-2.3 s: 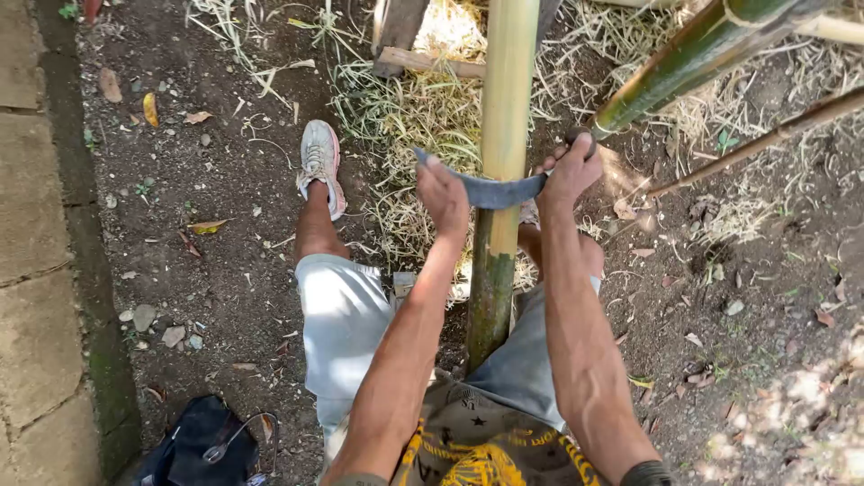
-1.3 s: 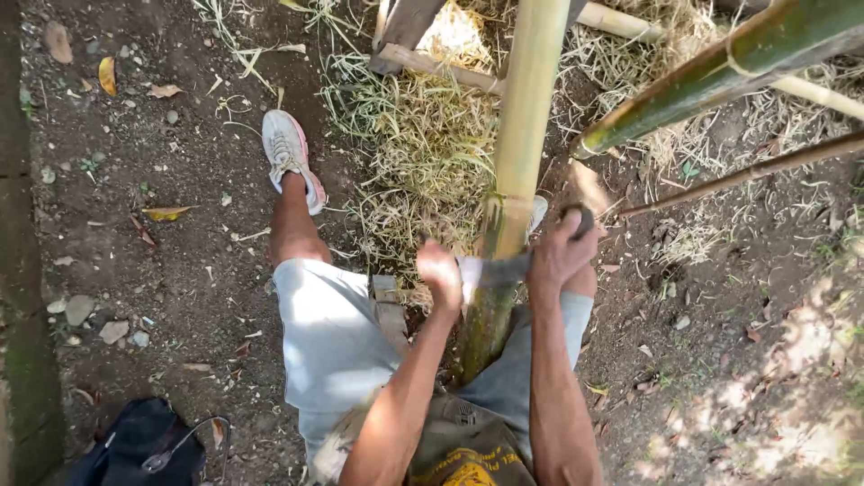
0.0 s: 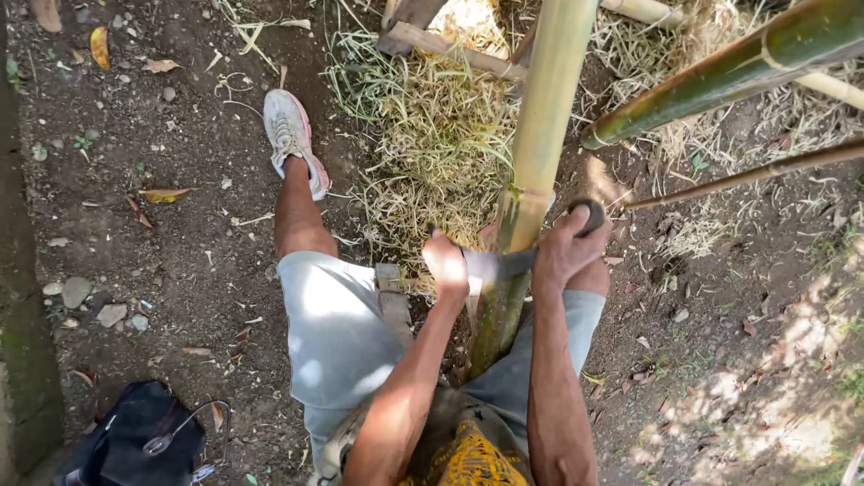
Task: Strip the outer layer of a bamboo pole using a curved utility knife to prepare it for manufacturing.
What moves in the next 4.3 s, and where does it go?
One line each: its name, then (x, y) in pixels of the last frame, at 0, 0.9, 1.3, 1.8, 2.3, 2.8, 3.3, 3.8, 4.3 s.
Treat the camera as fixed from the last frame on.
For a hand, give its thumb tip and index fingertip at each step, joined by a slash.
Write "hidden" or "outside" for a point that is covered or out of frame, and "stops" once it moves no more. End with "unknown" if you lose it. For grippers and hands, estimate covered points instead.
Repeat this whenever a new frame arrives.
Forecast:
curved knife: (508, 265) (510, 246) (518, 219) (524, 195) (515, 181) (509, 216) (510, 260) (524, 203) (510, 243)
partly stripped bamboo pole: (537, 151) (537, 151) (537, 151) (537, 151) (533, 138) (539, 153) (552, 140) stops
left hand: (442, 235)/(452, 247) (452, 221)/(458, 228) (440, 184)/(457, 195) (452, 163)/(463, 167) (521, 298)/(517, 261) (537, 280)/(504, 257) (443, 214)/(448, 221) (455, 156)/(465, 160) (442, 201)/(447, 205)
right hand: (583, 207)/(583, 204) (590, 186)/(587, 192) (601, 158)/(599, 161) (612, 126)/(610, 125) (609, 120)/(594, 129) (599, 162)/(579, 168) (588, 219)/(574, 220) (604, 156)/(587, 163) (597, 188)/(585, 197)

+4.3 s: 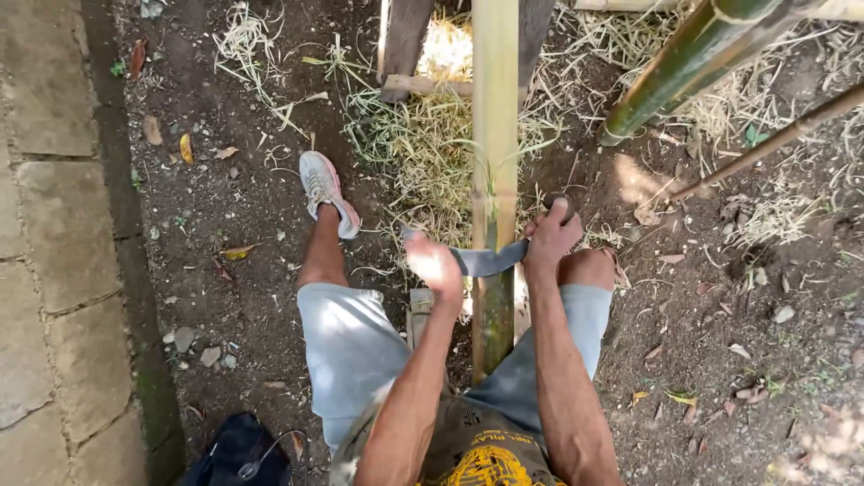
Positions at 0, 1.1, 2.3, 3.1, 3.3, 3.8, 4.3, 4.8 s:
curved knife: (491, 262) (495, 255) (488, 276) (496, 279) (488, 222) (493, 286) (496, 267) (492, 210)
left hand: (425, 232)/(433, 235) (425, 227)/(435, 229) (412, 195)/(424, 198) (417, 250)/(432, 256) (412, 200)/(430, 207) (422, 257)/(432, 261) (425, 241)/(413, 230) (420, 188)/(426, 191)
right hand: (563, 197)/(555, 207) (563, 198)/(551, 202) (556, 217)/(544, 224) (562, 218)/(551, 224) (556, 157)/(548, 161) (560, 225)/(551, 228) (566, 209)/(558, 209) (560, 155)/(552, 163)

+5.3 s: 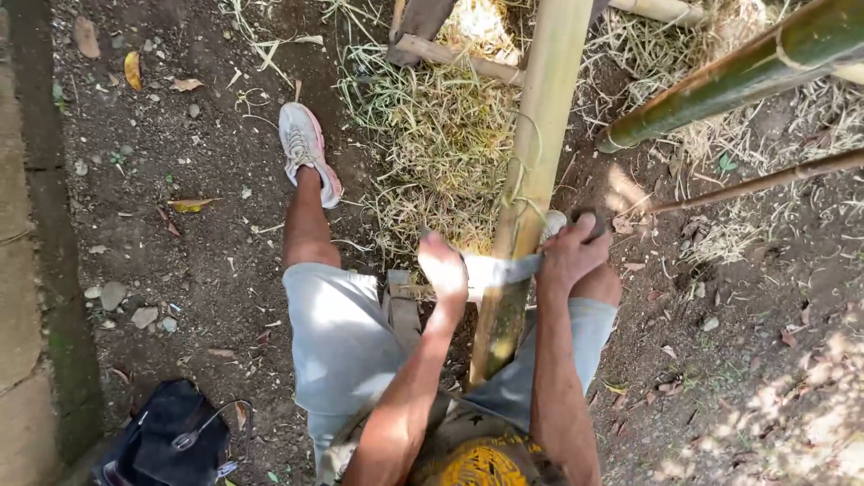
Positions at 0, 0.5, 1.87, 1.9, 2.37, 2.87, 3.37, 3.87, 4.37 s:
curved knife: (510, 270) (507, 257) (516, 291) (519, 288) (519, 276) (521, 266) (518, 260) (523, 247) (541, 177)
left hand: (436, 236)/(448, 246) (431, 221)/(445, 231) (443, 251)/(456, 264) (445, 248)/(458, 261) (448, 236)/(455, 243) (453, 239)/(459, 248) (447, 225)/(459, 235) (445, 211)/(459, 220) (464, 134)/(477, 150)
right hand: (588, 215)/(579, 215) (582, 202)/(574, 203) (592, 236)/(600, 231) (594, 234)/(601, 228) (591, 216)/(593, 209) (590, 212)/(597, 205) (588, 202)/(594, 195) (598, 190)/(607, 183) (635, 116)/(639, 111)

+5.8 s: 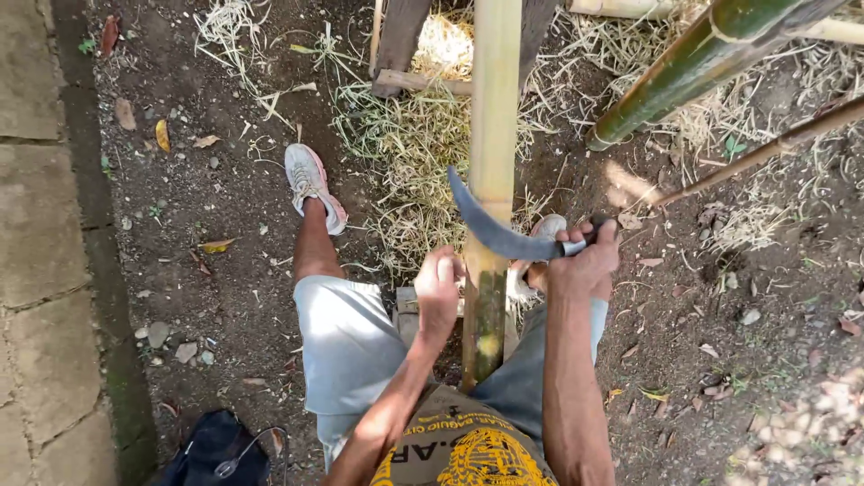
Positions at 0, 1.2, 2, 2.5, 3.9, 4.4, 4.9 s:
curved knife: (516, 244) (488, 187) (460, 196) (446, 206) (470, 181) (474, 184) (469, 178)
partly stripped bamboo pole: (491, 162) (481, 160) (465, 159) (457, 151) (484, 151) stops
left hand: (456, 259)/(460, 249) (449, 193)/(450, 200) (477, 331)/(450, 312) (469, 316)/(452, 295) (343, 460)/(344, 457) outside outside
right hand: (618, 229)/(603, 228) (568, 119)/(567, 123) (540, 149)/(529, 147) (520, 153)/(513, 153) (536, 127)/(537, 133) (544, 129)/(542, 138) (542, 132)/(536, 140)

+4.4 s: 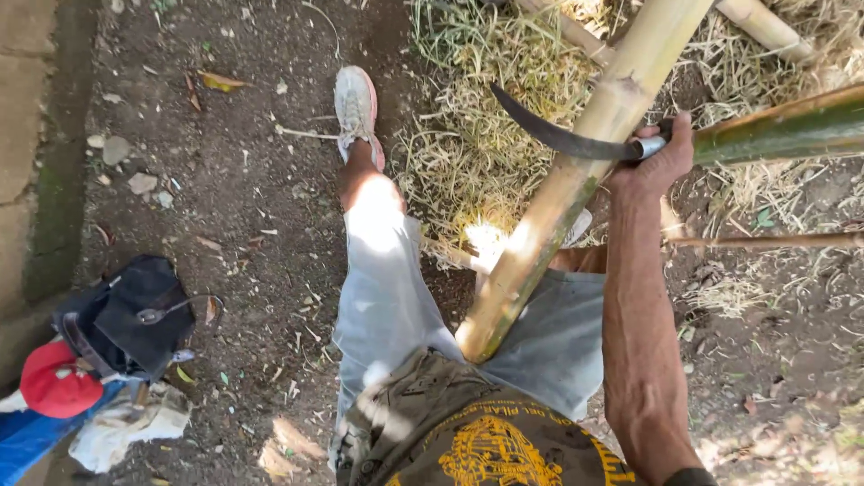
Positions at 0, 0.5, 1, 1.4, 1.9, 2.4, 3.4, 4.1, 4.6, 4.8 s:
curved knife: (581, 146) (575, 139) (592, 149) (585, 188) (618, 160) (599, 111) (573, 155) (620, 116) (620, 96) (613, 127)
partly stripped bamboo pole: (602, 124) (602, 124) (602, 124) (602, 124) (602, 124) (625, 89) (637, 114) (724, 209) stops
left hand: (322, 401)/(330, 398) (304, 442)/(307, 432) unknown
right hand: (690, 118)/(679, 129) (682, 122)/(668, 129) (712, 132)/(688, 143) (682, 163)/(655, 171) (678, 179)/(674, 186) (616, 165)/(604, 176) (591, 187)/(575, 208) (638, 146)/(636, 155) (632, 124)/(649, 132) (617, 144)/(635, 165)

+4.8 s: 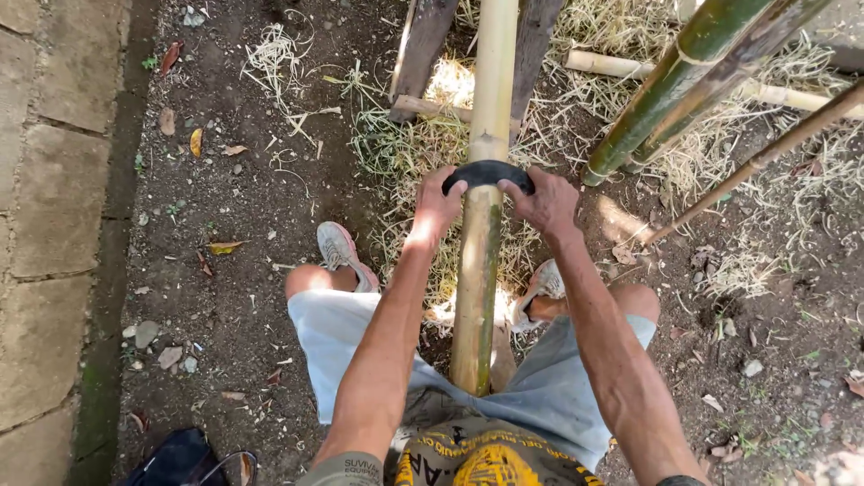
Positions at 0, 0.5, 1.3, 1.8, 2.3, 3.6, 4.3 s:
curved knife: (491, 173) (489, 267) (498, 215) (496, 205) (493, 221) (498, 264) (501, 206)
left hand: (462, 182)/(456, 169) (455, 277)/(449, 264) (463, 222)/(460, 213) (452, 216)/(448, 210) (448, 234)/(444, 226) (454, 275)/(450, 267) (461, 220)/(455, 207)
right hand: (500, 183)/(526, 193) (494, 277)/(519, 282) (509, 221)/(519, 209) (526, 231)/(531, 208) (524, 236)/(531, 225) (524, 274)/(529, 258) (527, 219)/(533, 208)

